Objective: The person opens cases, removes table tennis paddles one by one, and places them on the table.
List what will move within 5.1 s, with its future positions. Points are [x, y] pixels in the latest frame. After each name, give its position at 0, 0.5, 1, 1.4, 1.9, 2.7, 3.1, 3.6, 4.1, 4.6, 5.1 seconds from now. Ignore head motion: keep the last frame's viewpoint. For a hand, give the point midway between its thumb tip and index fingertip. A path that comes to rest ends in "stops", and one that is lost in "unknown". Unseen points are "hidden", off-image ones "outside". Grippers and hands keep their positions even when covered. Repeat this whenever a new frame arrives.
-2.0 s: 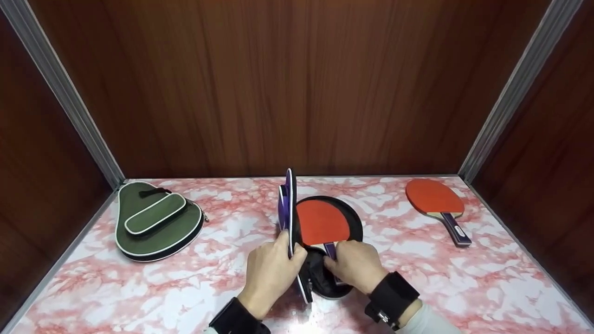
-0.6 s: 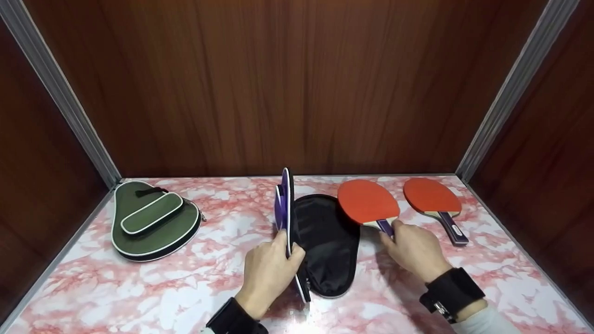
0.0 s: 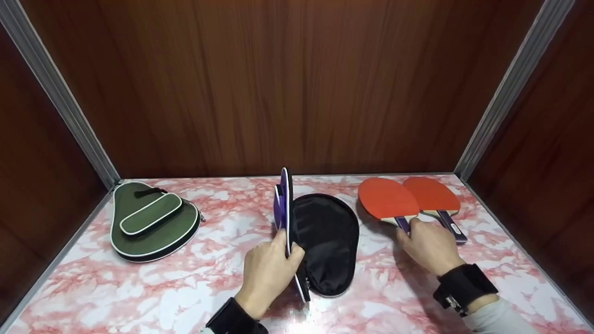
red table tennis paddle: [391, 204] [412, 198] [430, 192] [437, 195] [434, 195] [432, 196] [432, 197] [437, 199] stops
purple paddle case: [297, 236] [296, 236] [297, 235] [296, 235] [297, 235] [297, 235] [298, 234] [311, 231] [318, 232] [322, 238] [323, 242]
left hand: [295, 245] [295, 245] [295, 245] [295, 245] [294, 245] [295, 245] [298, 244] [320, 240] [337, 237] [345, 243] [350, 254]
right hand: [410, 232] [427, 227] [442, 218] [448, 221] [445, 221] [445, 218] [443, 221] [415, 208] [384, 222] [374, 225] [375, 225]

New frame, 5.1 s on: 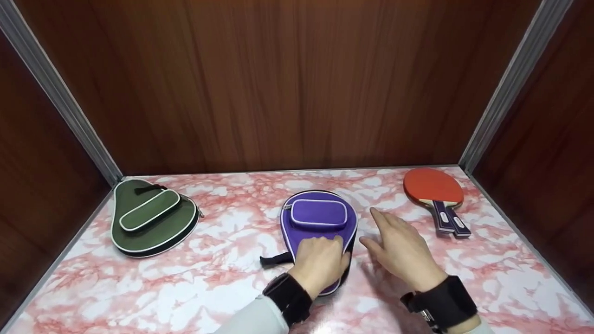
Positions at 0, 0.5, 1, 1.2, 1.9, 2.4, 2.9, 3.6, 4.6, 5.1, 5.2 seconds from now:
purple paddle case: [319, 237] [322, 240] [312, 228] [300, 220] [255, 200] [243, 196] stops
left hand: [346, 249] [347, 282] [333, 266] [322, 254] [277, 226] [262, 221] [256, 222] [233, 204] [167, 202] stops
right hand: [371, 219] [366, 223] [364, 226] [359, 229] [354, 233] [350, 237] [348, 238] [329, 250] [328, 255] [313, 268] [313, 268]

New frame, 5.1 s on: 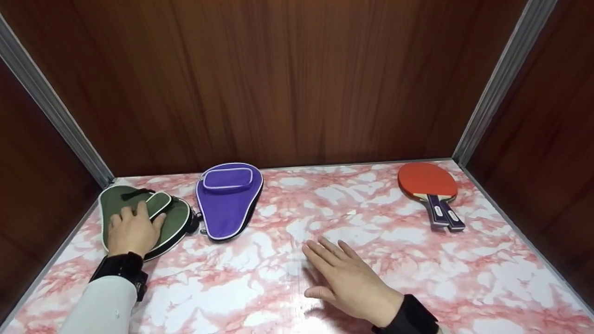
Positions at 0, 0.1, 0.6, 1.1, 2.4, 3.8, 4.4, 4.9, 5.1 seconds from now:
green paddle case: [143, 220] [142, 221] [138, 229] [135, 234] [202, 214] [319, 266] stops
left hand: [158, 205] [157, 205] [152, 211] [149, 214] [216, 195] [337, 261] [291, 211] [255, 216] [242, 216]
right hand: [308, 266] [308, 266] [309, 262] [310, 262] [335, 242] [353, 230] [337, 247] [324, 262] [323, 262]

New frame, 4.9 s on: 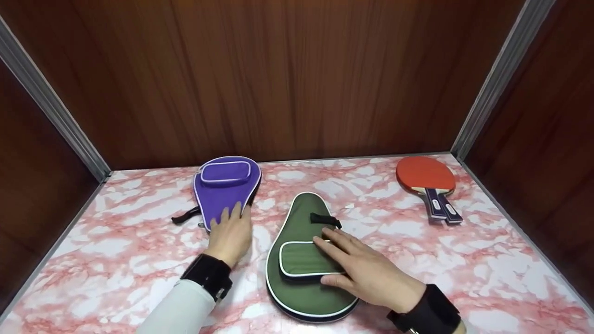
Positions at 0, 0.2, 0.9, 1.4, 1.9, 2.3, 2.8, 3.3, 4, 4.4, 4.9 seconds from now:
purple paddle case: [226, 192] [223, 192] [186, 194] stops
green paddle case: [313, 261] [313, 261] [313, 261] [312, 254] [314, 236] [314, 230] stops
left hand: [253, 210] [240, 209] [205, 214] [286, 214] [325, 231] stops
right hand: [322, 255] [321, 255] [321, 256] [321, 248] [331, 225] [364, 231] [369, 257] [371, 256] [366, 263] [354, 264] [349, 282]

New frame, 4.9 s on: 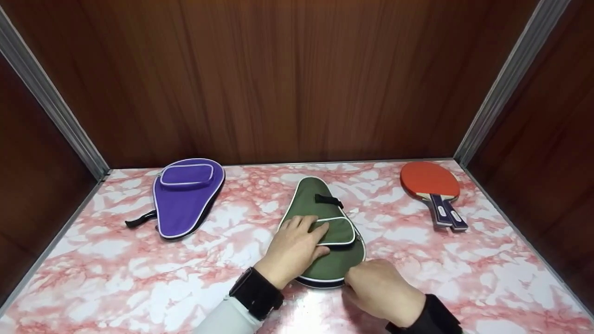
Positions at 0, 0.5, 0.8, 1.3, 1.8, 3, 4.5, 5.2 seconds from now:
green paddle case: [319, 234] [314, 233] [321, 235] [327, 248] [326, 248] [326, 250] [321, 231] [321, 232]
left hand: [333, 233] [329, 231] [337, 241] [350, 262] unknown
right hand: [355, 289] [356, 279] [372, 265] [389, 247] [390, 250] [385, 282] [385, 242] [381, 249]

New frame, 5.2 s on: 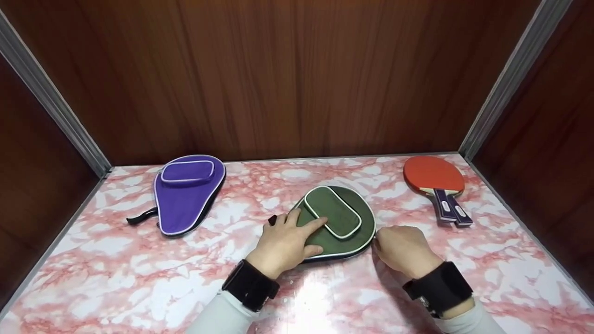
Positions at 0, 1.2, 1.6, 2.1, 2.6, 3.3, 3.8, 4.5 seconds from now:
green paddle case: [322, 228] [324, 230] [328, 229] [337, 224] stops
left hand: [329, 230] [333, 233] [336, 231] [346, 249] stops
right hand: [383, 245] [349, 269] [358, 260] [378, 237] [378, 241] [374, 251] [372, 259] [371, 271]

